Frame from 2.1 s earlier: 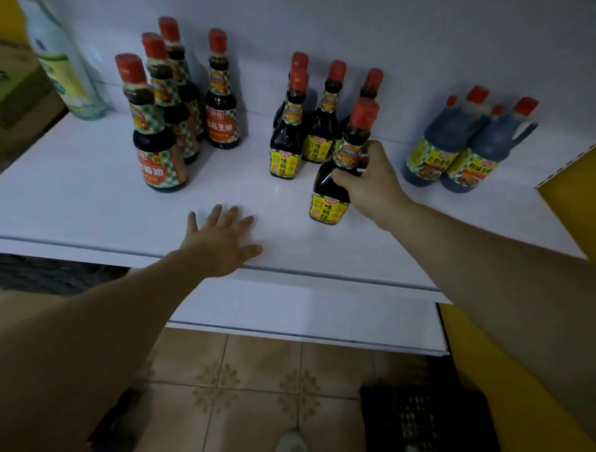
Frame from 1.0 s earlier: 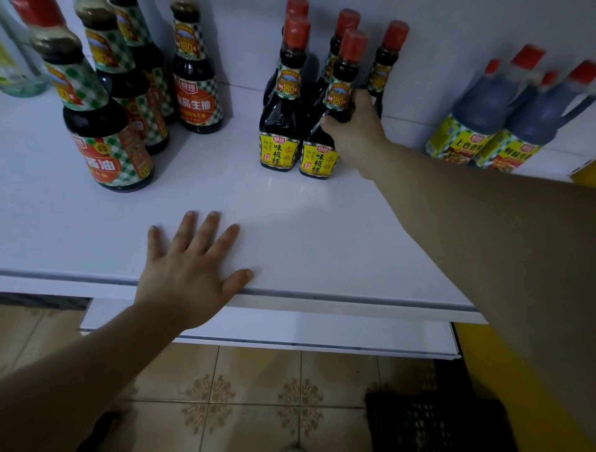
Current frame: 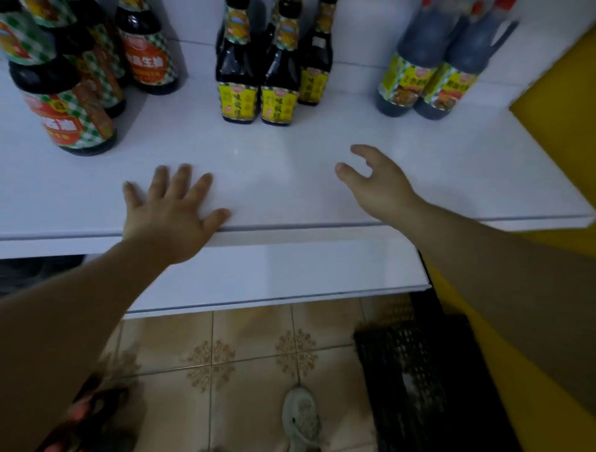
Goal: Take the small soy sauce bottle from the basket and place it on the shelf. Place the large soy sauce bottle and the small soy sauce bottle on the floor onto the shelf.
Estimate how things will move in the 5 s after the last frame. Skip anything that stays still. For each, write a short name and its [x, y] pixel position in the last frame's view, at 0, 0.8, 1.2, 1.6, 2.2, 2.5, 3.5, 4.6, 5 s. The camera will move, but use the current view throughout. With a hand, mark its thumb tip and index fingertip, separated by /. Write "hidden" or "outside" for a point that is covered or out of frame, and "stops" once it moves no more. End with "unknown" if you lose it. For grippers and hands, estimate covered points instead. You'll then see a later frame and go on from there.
large dark soy sauce jug: hidden hidden outside outside outside outside outside outside [461, 297]
left hand: [224, 207]/[207, 171] [266, 437]/[242, 385] outside outside outside outside outside outside [432, 343]/[447, 285]
right hand: [338, 161]/[351, 144] [317, 366]/[323, 320] outside outside outside outside outside outside [472, 326]/[510, 294]

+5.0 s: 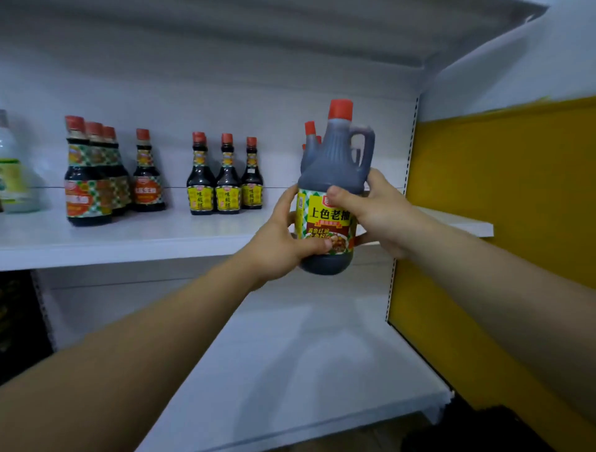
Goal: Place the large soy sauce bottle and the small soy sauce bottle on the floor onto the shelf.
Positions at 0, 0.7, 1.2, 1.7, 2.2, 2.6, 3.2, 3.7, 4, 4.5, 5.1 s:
large dark soy sauce jug: [330, 198] [344, 184] [331, 181] [345, 180] [350, 179] [352, 179] stops
left hand: [331, 242]/[310, 183] [352, 208]/[329, 173] [340, 216]/[317, 206] [341, 219]/[318, 216] [341, 221]/[320, 217] [341, 219]/[321, 217] [340, 220]/[321, 218] [341, 220]/[321, 217] [342, 218]/[323, 215] [299, 258]/[286, 227] outside
right hand: [325, 187]/[343, 171] [345, 178]/[355, 164] [330, 179]/[339, 165] [347, 178]/[354, 167] [346, 181]/[362, 167] [346, 182]/[362, 166] [351, 182]/[369, 164] [343, 189]/[372, 160] [351, 189]/[369, 173] [311, 201]/[324, 188] outside

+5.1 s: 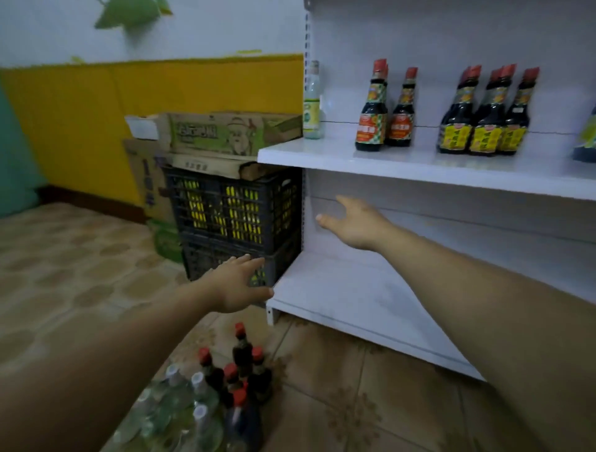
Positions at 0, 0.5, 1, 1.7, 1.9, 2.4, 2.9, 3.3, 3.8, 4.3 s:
large light soy sauce jug: [244, 421] [244, 421] [244, 421] [242, 427] [243, 397] [252, 264] [310, 217] [405, 158] outside outside
left hand: [277, 289]/[264, 252] [180, 401]/[177, 362] [194, 450]/[186, 409] [209, 421]/[208, 377] [223, 418]/[224, 365] [239, 324]/[229, 275] [284, 277]/[274, 222] [434, 225]/[399, 175] outside outside
right hand: [315, 213]/[337, 192] [193, 337]/[219, 314] [203, 417]/[217, 379] [236, 390]/[230, 376] [225, 361]/[223, 344] [220, 199]/[225, 188] [274, 164]/[305, 93] [438, 99]/[494, 9] outside outside

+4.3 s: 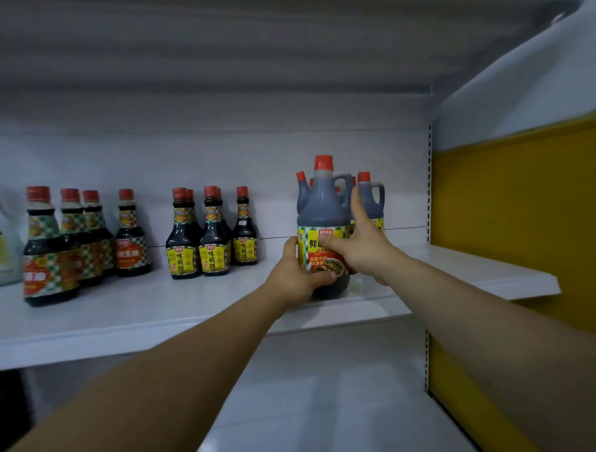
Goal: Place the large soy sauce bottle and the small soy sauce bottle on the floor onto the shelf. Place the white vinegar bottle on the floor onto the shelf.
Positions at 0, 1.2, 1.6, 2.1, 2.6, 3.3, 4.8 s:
large dark soy sauce jug: [369, 211] [369, 211] [369, 211] [360, 226] [360, 225] [359, 225] [339, 246]
large light soy sauce jug: [324, 235] [329, 229] [327, 226] [327, 227] [326, 227] [326, 227] [301, 244]
left hand: [335, 274]/[311, 239] [337, 260]/[315, 239] [337, 257]/[314, 236] [336, 257]/[314, 237] [338, 256]/[314, 241] [338, 241]/[330, 229] [167, 399]/[158, 331]
right hand: [317, 236]/[357, 183] [330, 229]/[367, 208] [338, 236]/[368, 209] [346, 210]/[381, 187] [344, 205]/[380, 183] [352, 207]/[373, 198] [191, 276]/[237, 242]

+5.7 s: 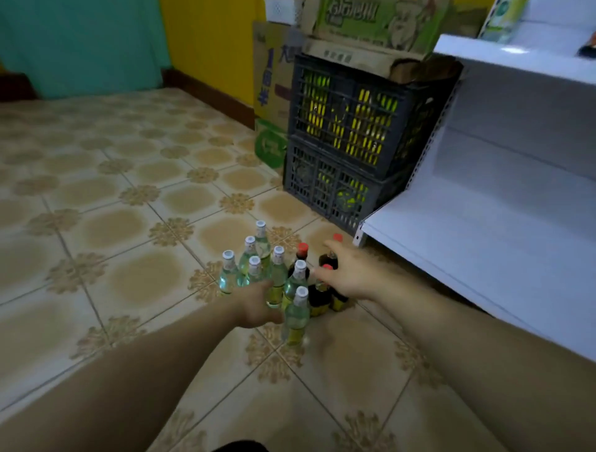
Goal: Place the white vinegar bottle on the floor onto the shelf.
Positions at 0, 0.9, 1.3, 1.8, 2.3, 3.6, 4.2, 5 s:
clear white vinegar bottle: [296, 319] [312, 299] [407, 206] [582, 50] outside outside [549, 0] [553, 4]
left hand: [287, 313]/[270, 275] [312, 348]/[298, 298] [386, 287]/[387, 234] [542, 159]/[531, 88] [571, 56]/[583, 1] [511, 43]/[501, 40] [513, 42]/[501, 39] [515, 36]/[504, 36]
right hand: [307, 265]/[320, 243] [321, 253]/[323, 252] [429, 137]/[426, 125] outside outside outside outside [538, 5]/outside

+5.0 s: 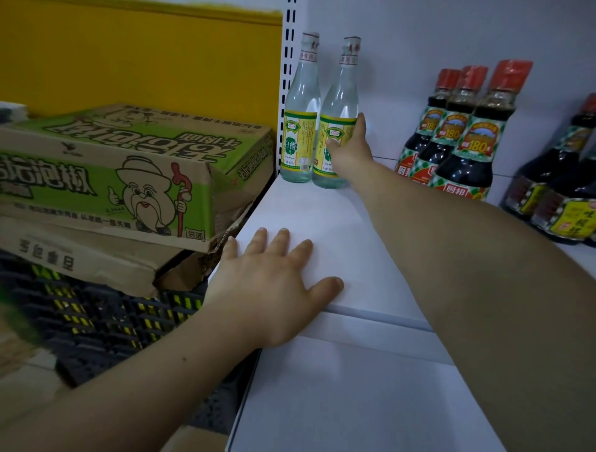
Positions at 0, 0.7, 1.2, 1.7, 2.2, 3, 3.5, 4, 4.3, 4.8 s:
clear white vinegar bottle: [337, 123] [399, 122] stops
clear white vinegar bottle: outside outside outside outside outside outside [355, 349] [366, 161] [341, 147] [309, 138]
left hand: [336, 276]/[312, 231] [265, 346]/[233, 271] outside outside outside outside outside/[279, 323] [335, 260]/[292, 236] [334, 266]/[304, 235] [338, 268]/[304, 231]
right hand: [328, 141]/[361, 115] [270, 232]/[300, 183] outside outside outside outside [316, 354]/[373, 151] [344, 164]/[388, 87] [323, 155]/[347, 118] [293, 143]/[318, 127]

